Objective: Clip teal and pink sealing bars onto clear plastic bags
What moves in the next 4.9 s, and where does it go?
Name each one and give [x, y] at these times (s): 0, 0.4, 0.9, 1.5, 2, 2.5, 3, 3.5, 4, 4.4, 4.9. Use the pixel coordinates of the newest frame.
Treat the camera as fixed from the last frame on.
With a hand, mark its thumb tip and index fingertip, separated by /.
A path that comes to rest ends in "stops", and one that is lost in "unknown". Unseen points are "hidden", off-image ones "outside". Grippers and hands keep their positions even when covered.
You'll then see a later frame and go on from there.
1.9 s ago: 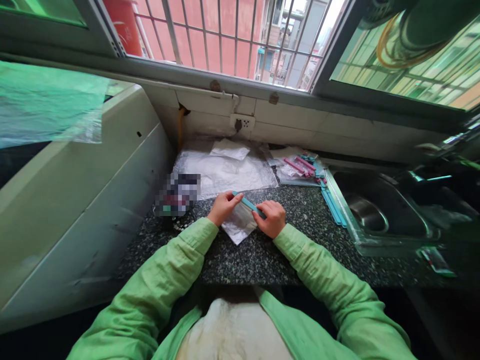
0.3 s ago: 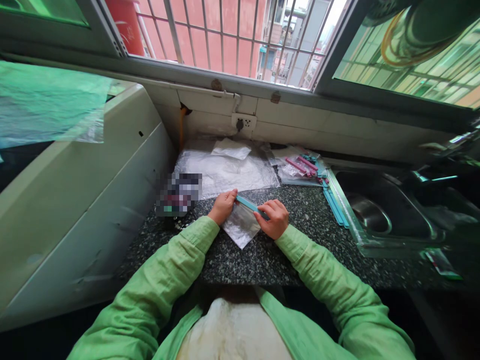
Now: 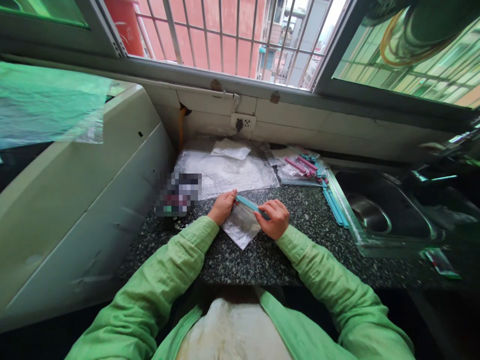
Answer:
teal sealing clip: [250, 205] [250, 204] [251, 202] [252, 201] [256, 200] [262, 201] [267, 204] [268, 203] [268, 199] stops
small whitish plastic bag: [241, 227] [241, 226] [242, 224] [242, 224] [242, 220] [242, 217] [241, 213] [240, 210] [239, 207] stops
left hand: [239, 188]/[234, 203] [239, 186]/[234, 202] [247, 201]/[246, 203] [246, 200]/[246, 202] [246, 197]/[242, 200] [243, 195]/[238, 199] [239, 192]/[235, 195] [237, 190]/[232, 194] [234, 188]/[229, 191] [233, 186]/[227, 187] [233, 186]/[227, 187]
right hand: [255, 211]/[257, 211] [255, 210]/[257, 210] [258, 209]/[259, 209] [259, 208]/[259, 208] [262, 205]/[262, 206] [266, 204]/[265, 203] [272, 201]/[271, 200] [280, 199]/[278, 198] [284, 197]/[283, 196] [287, 196]/[285, 196] [281, 199]/[280, 195]

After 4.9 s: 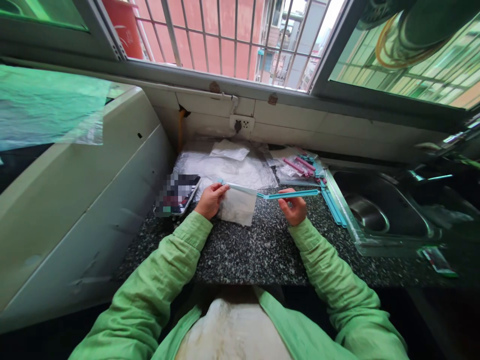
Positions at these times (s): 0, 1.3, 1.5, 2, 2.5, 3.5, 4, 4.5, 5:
teal sealing clip: [267, 197] [270, 205] [269, 205] [270, 204] [274, 202] [273, 203] [273, 200] [281, 198] [281, 208]
small whitish plastic bag: [239, 205] [242, 210] [241, 210] [242, 211] [245, 204] [236, 149] stops
left hand: [231, 186]/[226, 188] [237, 191]/[232, 196] [237, 191]/[233, 196] [238, 192]/[233, 198] [244, 185]/[240, 188] [229, 138]/[228, 138] [233, 132]/[232, 134] [249, 169]/[244, 179] [241, 189]/[234, 199]
right hand: [279, 199]/[278, 195] [264, 205]/[265, 204] [264, 205]/[265, 205] [264, 204]/[264, 203] [265, 202]/[266, 201] [268, 202]/[268, 202] [269, 199]/[269, 199] [274, 196]/[275, 195] [275, 208]/[275, 206]

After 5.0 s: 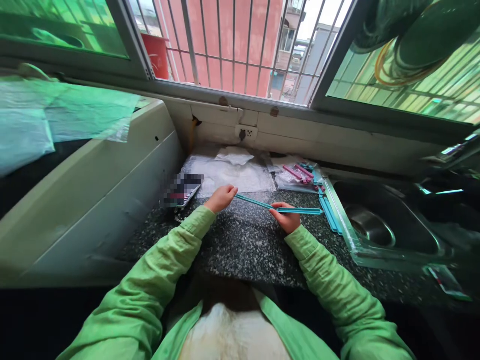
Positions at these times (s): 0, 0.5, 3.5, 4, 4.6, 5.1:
teal sealing clip: [275, 209] [268, 208] [247, 210] stops
left hand: [238, 189]/[232, 197] [231, 190]/[221, 198] [234, 193]/[225, 202] [234, 194]/[225, 202] [234, 193]/[225, 202] [236, 195]/[228, 204]
right hand: [269, 209]/[270, 207] [268, 211]/[269, 206] [261, 219]/[259, 217] stops

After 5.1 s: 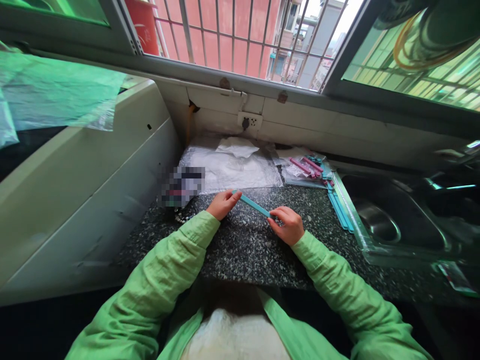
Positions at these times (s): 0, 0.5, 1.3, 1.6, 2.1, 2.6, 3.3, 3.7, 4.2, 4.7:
teal sealing clip: [256, 206] [253, 207] [251, 208] [252, 209] [252, 208] [252, 207] [253, 208] [254, 208] [265, 203] [298, 202]
left hand: [243, 192]/[234, 202] [244, 195]/[236, 202] [248, 200]/[240, 205] [249, 200]/[240, 205] [249, 200]/[240, 205] [247, 198]/[240, 203] [244, 194]/[239, 201] [244, 195]/[237, 202] [256, 191]/[250, 196] [290, 188]/[283, 189]
right hand: [269, 217]/[269, 216] [267, 219]/[267, 218] [260, 219]/[261, 221] [261, 219]/[261, 221] [261, 219]/[262, 222] [260, 218]/[261, 217] [262, 219]/[262, 215] [262, 219]/[262, 217] [272, 214]/[273, 212] [304, 212]/[304, 211]

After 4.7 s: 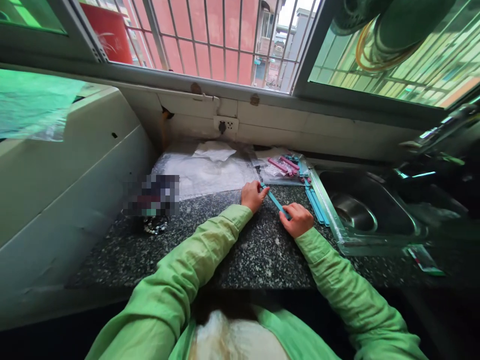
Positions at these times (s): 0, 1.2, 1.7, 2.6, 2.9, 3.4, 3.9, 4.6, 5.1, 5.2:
teal sealing clip: [275, 201] [310, 204] stops
pink sealing clip: [278, 166] [278, 166] [278, 166] [278, 166] [278, 165] [276, 167] [272, 168] [244, 186] [227, 204] [226, 204]
small clear plastic bag: hidden hidden hidden [275, 174] [275, 174] [274, 176] [270, 178] [243, 198] [226, 216] [224, 217]
left hand: [267, 188]/[261, 189] [308, 193]/[300, 191] [308, 193]/[300, 190] [267, 168]/[268, 169] [268, 161]/[266, 156] [266, 161]/[267, 161] [264, 165]/[263, 160] [235, 182]/[232, 178] [215, 196]/[212, 198] [213, 195]/[210, 199]
right hand: [281, 210]/[281, 209] [313, 213]/[314, 215] [312, 212]/[314, 214] [292, 176]/[292, 176] [286, 169]/[287, 168] [283, 171]/[284, 170] [280, 175]/[281, 173] [252, 195]/[254, 194] [237, 209]/[239, 208] [236, 211]/[238, 210]

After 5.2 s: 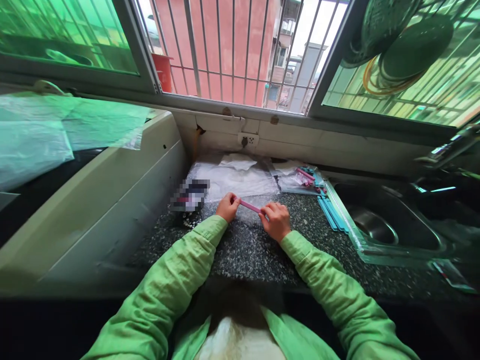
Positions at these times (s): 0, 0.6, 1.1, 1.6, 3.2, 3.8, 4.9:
pink sealing clip: [251, 207] [250, 208] [253, 212] [252, 211] [251, 213] [252, 214] [257, 215]
left hand: [240, 199]/[237, 201] [241, 196]/[236, 200] [245, 201]/[241, 205] [247, 200]/[243, 206] [247, 199]/[244, 211] stops

